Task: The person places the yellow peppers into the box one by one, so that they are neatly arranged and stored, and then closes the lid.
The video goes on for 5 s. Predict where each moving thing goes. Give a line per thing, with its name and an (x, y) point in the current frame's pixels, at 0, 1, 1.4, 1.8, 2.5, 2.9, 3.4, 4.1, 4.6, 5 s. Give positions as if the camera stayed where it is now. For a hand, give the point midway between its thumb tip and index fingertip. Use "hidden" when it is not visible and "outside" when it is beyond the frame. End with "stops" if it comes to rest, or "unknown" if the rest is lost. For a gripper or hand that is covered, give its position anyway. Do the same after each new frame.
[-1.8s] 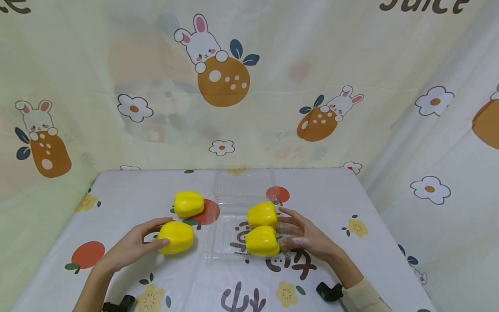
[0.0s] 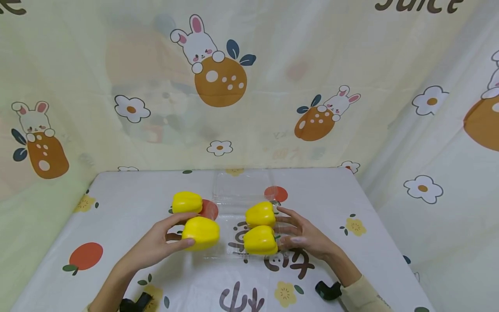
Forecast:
yellow bell pepper: (201, 233) (218, 235) (222, 235) (226, 236) (228, 237) stops
left hand: (207, 225) (225, 225) (230, 227) (233, 227) (235, 229) (236, 230) (235, 232) stops

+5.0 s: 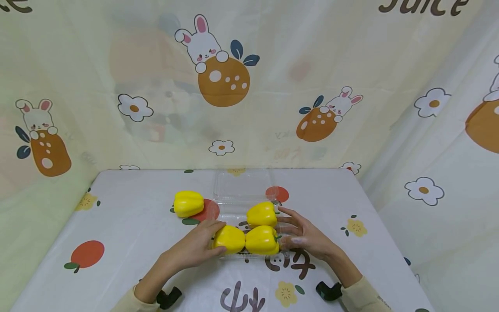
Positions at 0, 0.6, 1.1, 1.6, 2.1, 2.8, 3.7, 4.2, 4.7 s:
left hand: (235, 234) (236, 233) (235, 225) (217, 210) (202, 199) (192, 195) stops

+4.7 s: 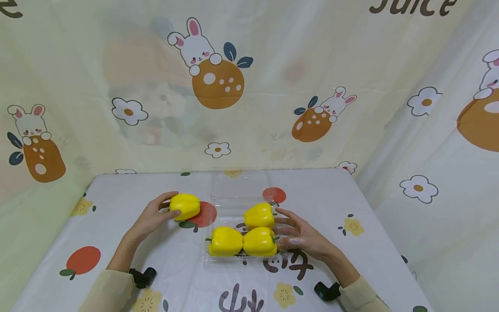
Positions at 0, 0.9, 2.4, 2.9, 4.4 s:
yellow bell pepper: (185, 207) (187, 203) (209, 206) (215, 207) (226, 213)
left hand: (190, 200) (191, 197) (214, 199) (220, 201) (233, 208)

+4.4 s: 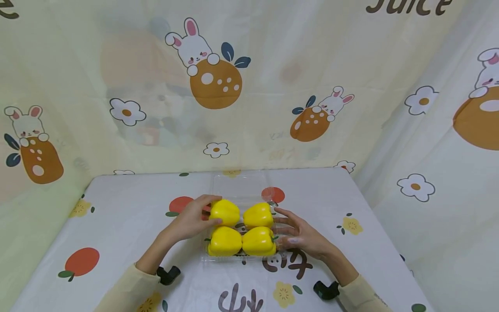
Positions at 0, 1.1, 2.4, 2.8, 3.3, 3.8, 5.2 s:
left hand: (232, 208) (233, 209) (233, 208) (226, 199) (213, 190) (213, 188) (218, 189)

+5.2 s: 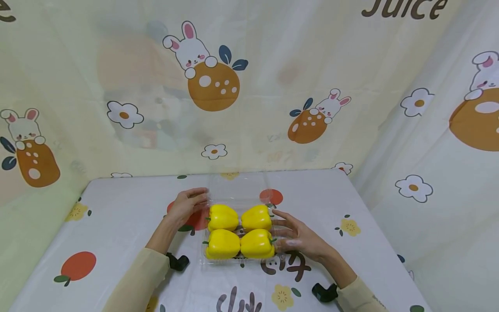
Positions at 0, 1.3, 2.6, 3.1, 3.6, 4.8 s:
clear plastic box with hinged lid: (239, 221) (239, 218) (240, 229) (240, 231) stops
left hand: (216, 191) (215, 188) (209, 207) (212, 216) (210, 221) (211, 259)
right hand: (282, 222) (282, 222) (281, 224) (284, 225) (290, 226) (289, 257)

